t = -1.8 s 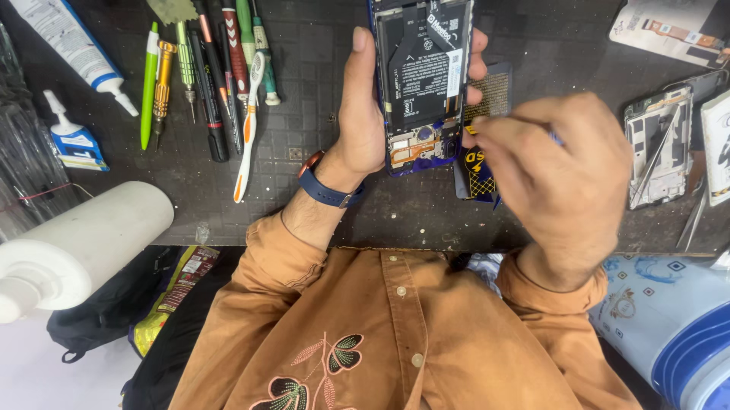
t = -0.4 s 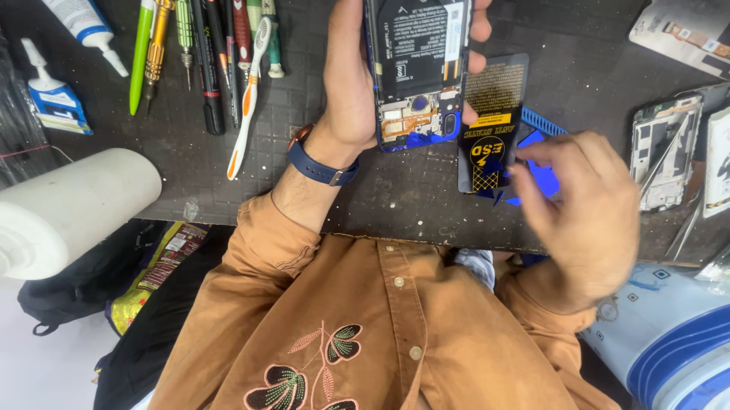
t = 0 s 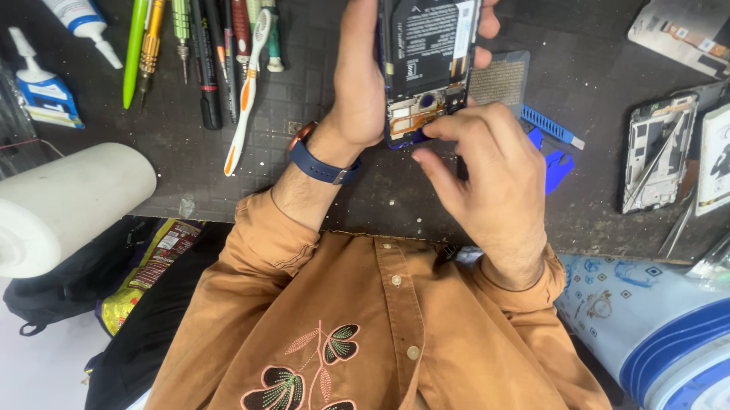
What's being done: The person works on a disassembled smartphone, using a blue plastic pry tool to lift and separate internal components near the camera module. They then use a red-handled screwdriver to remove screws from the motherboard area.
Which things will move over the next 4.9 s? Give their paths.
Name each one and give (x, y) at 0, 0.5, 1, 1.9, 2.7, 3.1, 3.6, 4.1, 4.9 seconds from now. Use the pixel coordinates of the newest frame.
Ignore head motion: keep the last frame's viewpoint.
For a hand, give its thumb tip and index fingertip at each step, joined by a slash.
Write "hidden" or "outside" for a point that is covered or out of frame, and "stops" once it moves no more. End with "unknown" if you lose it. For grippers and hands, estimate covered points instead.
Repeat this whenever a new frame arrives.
opened blue smartphone: (429, 46) (431, 44) (429, 43) (433, 46) (423, 35) (423, 37) (432, 42) (418, 32) (424, 37)
left hand: outside/(473, 8) outside/(470, 3) outside/(464, 4) outside outside outside outside outside outside
right hand: (420, 156)/(438, 131) (415, 145)/(432, 123) (414, 142)/(435, 120) (430, 152)/(423, 158) (544, 181)/(534, 158) (444, 157)/(462, 136) (438, 141)/(458, 123) (436, 133)/(455, 120) (432, 139)/(445, 131)

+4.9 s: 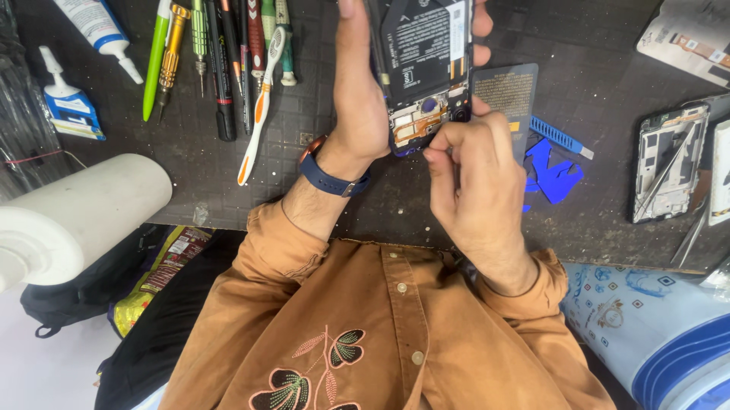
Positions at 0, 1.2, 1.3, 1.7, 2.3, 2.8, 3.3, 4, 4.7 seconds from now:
opened blue smartphone: (423, 57) (449, 72) (451, 69) (453, 76) (446, 77) (448, 75) (455, 81) (435, 79) (446, 88)
left hand: (334, 1)/(459, 7) (380, 42)/(484, 46) (383, 37)/(483, 48) (383, 37)/(489, 45) (370, 19)/(485, 34) (375, 11)/(489, 36) (391, 13)/(502, 42) (369, 16)/(485, 42) (377, 20)/(493, 52)
right hand: (432, 151)/(445, 144) (457, 159)/(468, 150) (456, 158)/(468, 146) (459, 165)/(470, 151) (447, 177)/(468, 167) (447, 169)/(465, 171) (453, 173)/(464, 187) (561, 180)/(565, 182) (496, 173)/(515, 161)

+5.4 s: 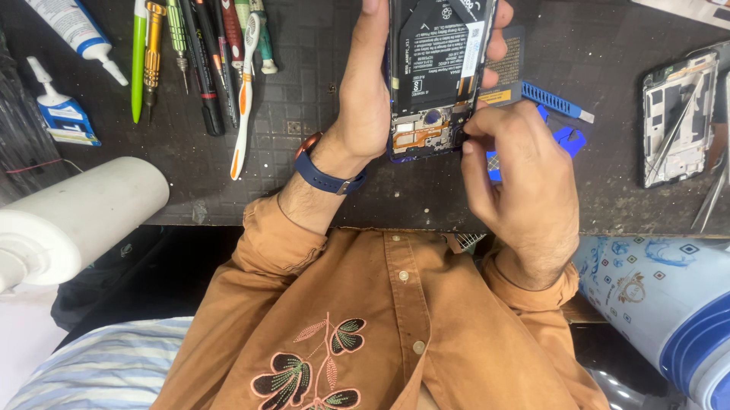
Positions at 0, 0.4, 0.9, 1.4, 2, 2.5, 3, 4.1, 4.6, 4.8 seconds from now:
opened blue smartphone: (436, 61) (436, 56) (431, 56) (437, 63) (438, 61) (430, 56) (441, 55) (396, 58) (412, 67) (417, 62)
blue-handled blade pry tool: (551, 101) (551, 101) (551, 101) (551, 101) (551, 101) (551, 101) (551, 101) (550, 106) (603, 109) (677, 87)
left hand: outside/(481, 18) outside/(483, 14) outside/(473, 4) (357, 3)/(476, 15) outside/(477, 14) outside/(470, 18) outside/(477, 18) (307, 6)/(425, 29) (342, 12)/(448, 39) (347, 9)/(443, 36)
right hand: (468, 142)/(476, 126) (467, 141)/(482, 120) (471, 133)/(484, 126) (478, 133)/(483, 120) (479, 127)/(483, 123) (490, 122)/(495, 116) (482, 127)/(483, 121) (538, 115)/(546, 108) (600, 134)/(619, 116) (656, 144)/(689, 128)

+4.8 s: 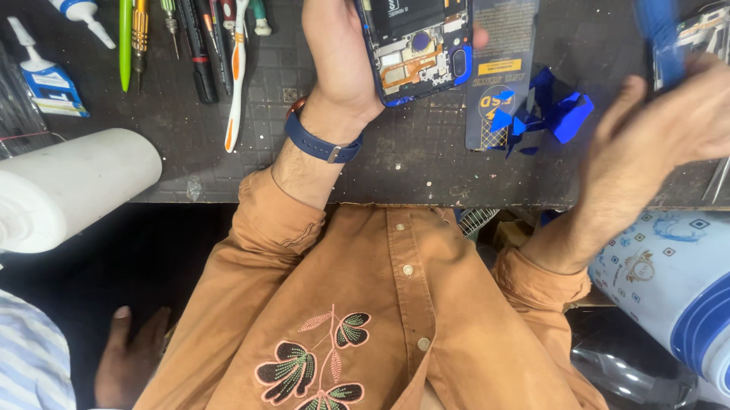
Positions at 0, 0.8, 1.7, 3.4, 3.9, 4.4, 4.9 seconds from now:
opened blue smartphone: (413, 14) (435, 27) (433, 37) hidden hidden (426, 29) (413, 42)
blue-handled blade pry tool: (662, 36) (628, 65) (546, 37) (574, 68) (523, 40) (593, 96) (498, 191)
left hand: outside outside/(473, 6) outside/(449, 11) unknown
right hand: (645, 97)/(676, 78) (547, 71)/(572, 64) (498, 55)/(514, 40) (473, 76)/(496, 61) (471, 74)/(477, 61) (510, 93)/(530, 87) (453, 129)/(480, 134)

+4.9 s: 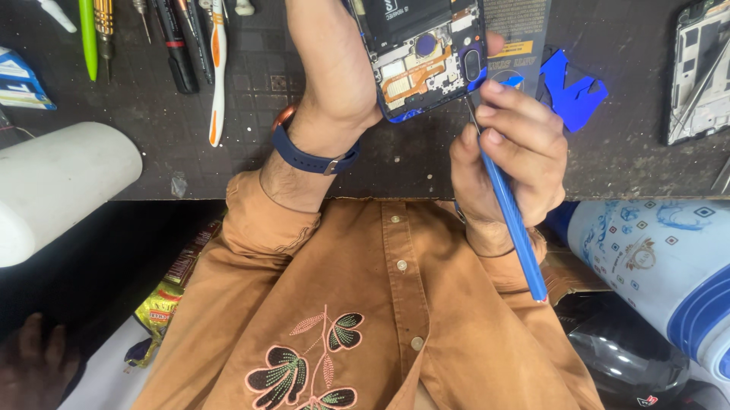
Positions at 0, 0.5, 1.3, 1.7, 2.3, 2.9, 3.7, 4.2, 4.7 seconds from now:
opened blue smartphone: (415, 20) (408, 29) (376, 50) (346, 96) (339, 221) (376, 287) (374, 321) (360, 317) (361, 307)
blue-handled blade pry tool: (509, 207) (484, 202) (470, 211) (460, 241) (558, 383) outside outside outside (474, 393)
left hand: outside/(458, 11) outside/(455, 12) (294, 7)/(400, 19) (198, 73)/(353, 51) (202, 220)/(359, 171) (253, 285)/(402, 234) (249, 332)/(407, 275) (242, 334)/(392, 277) (250, 319)/(390, 268)
right hand: (459, 129)/(491, 136) (454, 122)/(484, 137) (447, 117)/(468, 151) (440, 143)/(458, 175) (501, 289)/(548, 309) (478, 336)/(509, 372) (481, 329)/(511, 383) (463, 328)/(483, 387) (457, 319)/(477, 374)

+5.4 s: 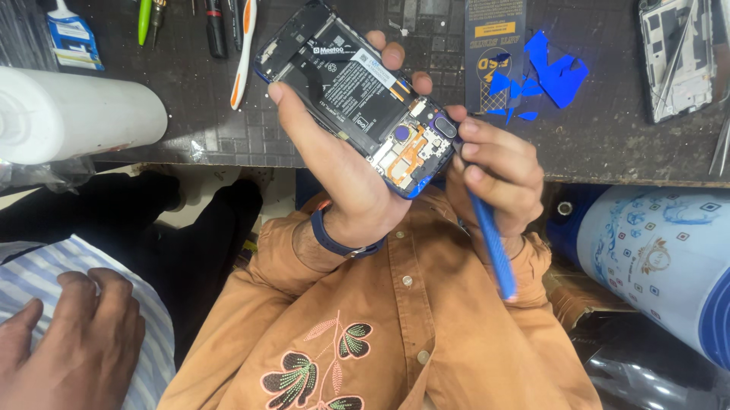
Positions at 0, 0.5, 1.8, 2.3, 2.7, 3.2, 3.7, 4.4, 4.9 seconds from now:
opened blue smartphone: (356, 96) (355, 93) (372, 76) (375, 108) (381, 105) (378, 100) (373, 96) (374, 94) (373, 85)
blue-handled blade pry tool: (486, 225) (518, 223) (539, 122) (619, 168) (645, 162) (624, 154) (640, 163) (652, 166) (673, 168)
left hand: (270, 85)/(376, 58) (268, 67)/(377, 46) (297, 42)/(403, 20) (313, 70)/(403, 59) (327, 66)/(413, 56) (326, 64)/(412, 51) (322, 62)/(410, 50) (314, 40)/(411, 34) (311, 24)/(421, 22)
right hand: (441, 150)/(472, 171) (448, 143)/(482, 161) (477, 113)/(496, 103) (565, 128)/(585, 132) (593, 116)/(614, 122) (589, 108)/(610, 110) (590, 114)/(609, 121) (600, 112)/(620, 115) (615, 113)/(636, 113)

